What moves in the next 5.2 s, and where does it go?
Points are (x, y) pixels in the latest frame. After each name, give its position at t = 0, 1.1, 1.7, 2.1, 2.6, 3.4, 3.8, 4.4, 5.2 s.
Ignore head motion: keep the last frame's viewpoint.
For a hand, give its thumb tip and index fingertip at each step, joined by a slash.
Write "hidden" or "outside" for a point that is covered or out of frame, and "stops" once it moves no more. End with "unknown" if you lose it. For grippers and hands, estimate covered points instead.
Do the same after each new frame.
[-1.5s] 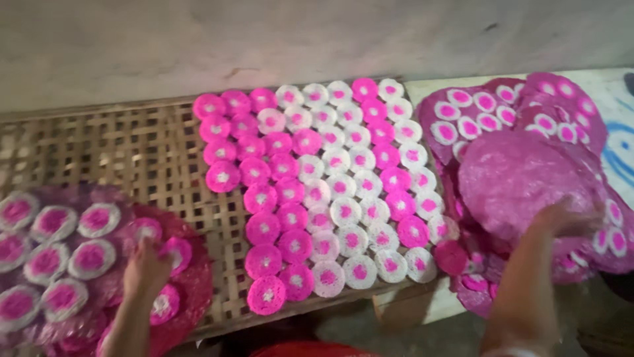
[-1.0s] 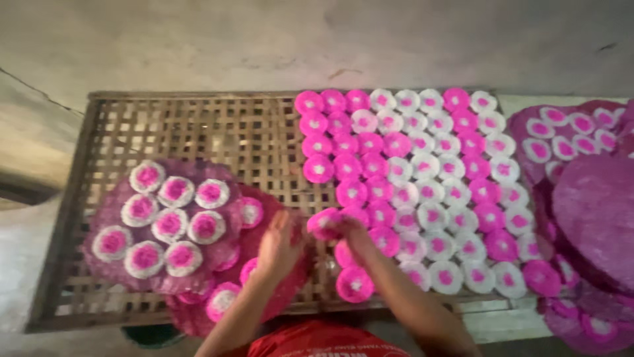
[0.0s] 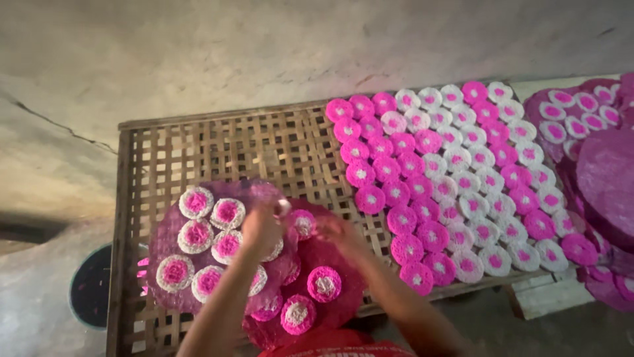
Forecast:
purple plastic sheet with faded print: (222, 248) (222, 248) (222, 248) (222, 248) (222, 248) (227, 240) (240, 225) (224, 224) (278, 244)
pink cracker with white center: (324, 284) (324, 284) (324, 284) (324, 284) (313, 276) (332, 162) (317, 94) (300, 93) (300, 93)
white cracker with pink center: (278, 207) (364, 207) stops
white cracker with pink center: (271, 247) (305, 252) (370, 247) (369, 232) stops
white cracker with pink center: (227, 212) (227, 212) (226, 209) (316, 258) (370, 277) (379, 257) stops
white cracker with pink center: (196, 202) (196, 202) (196, 202) (196, 202) (196, 202) (196, 202) (196, 202) (195, 181) (261, 193)
white cracker with pink center: (195, 236) (195, 236) (195, 236) (195, 236) (195, 236) (195, 236) (195, 236) (197, 215) (259, 225)
white cracker with pink center: (227, 246) (227, 246) (227, 246) (227, 246) (227, 246) (227, 246) (227, 246) (230, 224) (285, 243)
white cracker with pink center: (255, 280) (255, 280) (255, 280) (255, 280) (255, 280) (255, 280) (255, 280) (248, 253) (297, 278)
white cracker with pink center: (208, 284) (208, 284) (208, 284) (208, 284) (208, 284) (208, 284) (208, 284) (211, 258) (259, 275)
white cracker with pink center: (175, 273) (175, 273) (175, 273) (175, 273) (175, 273) (175, 273) (175, 273) (176, 246) (226, 256)
left hand: (286, 218)/(283, 211) (292, 249)/(295, 243) (225, 209)/(216, 198) (313, 278)/(315, 262) (303, 277)/(299, 262) (192, 247)/(164, 235) (183, 253)/(165, 239) (157, 252)/(153, 249) (223, 269)/(215, 250)
right hand: (325, 223)/(321, 219) (317, 255)/(311, 244) (376, 249)/(391, 230) (336, 255)/(320, 252) (375, 280)/(380, 261) (333, 166)/(335, 155) (322, 91)/(324, 82) (269, 183)/(273, 179) (331, 218)/(338, 203)

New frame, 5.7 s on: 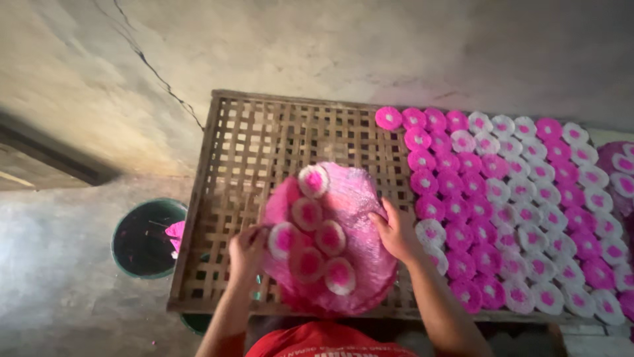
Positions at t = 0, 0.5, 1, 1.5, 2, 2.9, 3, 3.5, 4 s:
purple plastic sheet with faded print: (330, 236) (306, 210) stops
dark red plastic sheet: (332, 273) (322, 251) stops
white cracker with pink center: (313, 180) (306, 168) (343, 153) (403, 145) (394, 140) stops
white cracker with pink center: (306, 213) (296, 195) (289, 198) (300, 184) (358, 167) (400, 164) stops
white cracker with pink center: (330, 238) (315, 219) (315, 219) (315, 219) (315, 219) (348, 221) (364, 211) (404, 187) (404, 188)
white cracker with pink center: (339, 276) (315, 251) (315, 251) (315, 251) (315, 251) (315, 251) (313, 253) (305, 263) (393, 223)
white cracker with pink center: (308, 264) (281, 231) (281, 231) (281, 231) (281, 231) (281, 231) (281, 231) (281, 231) (270, 229)
white cracker with pink center: (284, 240) (261, 202) stops
left hand: (265, 231)/(268, 227) (273, 203)/(273, 192) (286, 198)/(279, 188) (304, 187)/(299, 179) (353, 185)/(350, 163) (348, 228)/(343, 215) (344, 240)/(340, 218) (307, 265)/(306, 252) (304, 244)/(304, 226)
right hand: (372, 215)/(383, 198) (302, 180)/(308, 172) (358, 147)/(351, 146) (407, 143)/(415, 137) (370, 166)/(361, 164) (364, 212)/(350, 216) (368, 211)/(364, 208) (407, 187)/(422, 174) (402, 211)/(393, 208)

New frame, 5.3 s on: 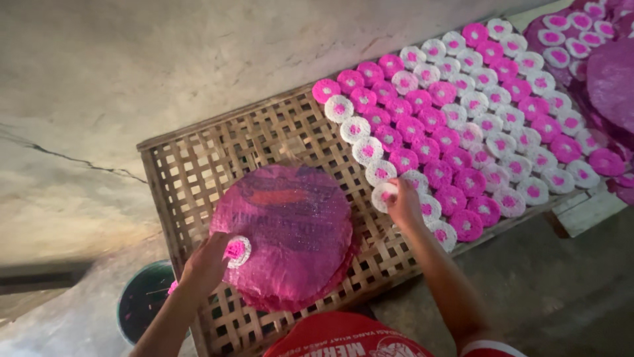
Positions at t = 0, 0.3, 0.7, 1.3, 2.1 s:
purple plastic sheet with faded print: (282, 234) (282, 234) (282, 234) (282, 244) (614, 95)
white cracker with pink center: (236, 251) (244, 261) (373, 238) (396, 229) (402, 234)
left hand: (231, 255)/(238, 231) (241, 259)/(240, 257) (344, 277)/(332, 249) (325, 284)/(316, 263) (312, 253)/(304, 237)
right hand: (387, 197)/(390, 183) (373, 214)/(376, 200) (376, 236)/(371, 231) (403, 233)/(413, 212) outside

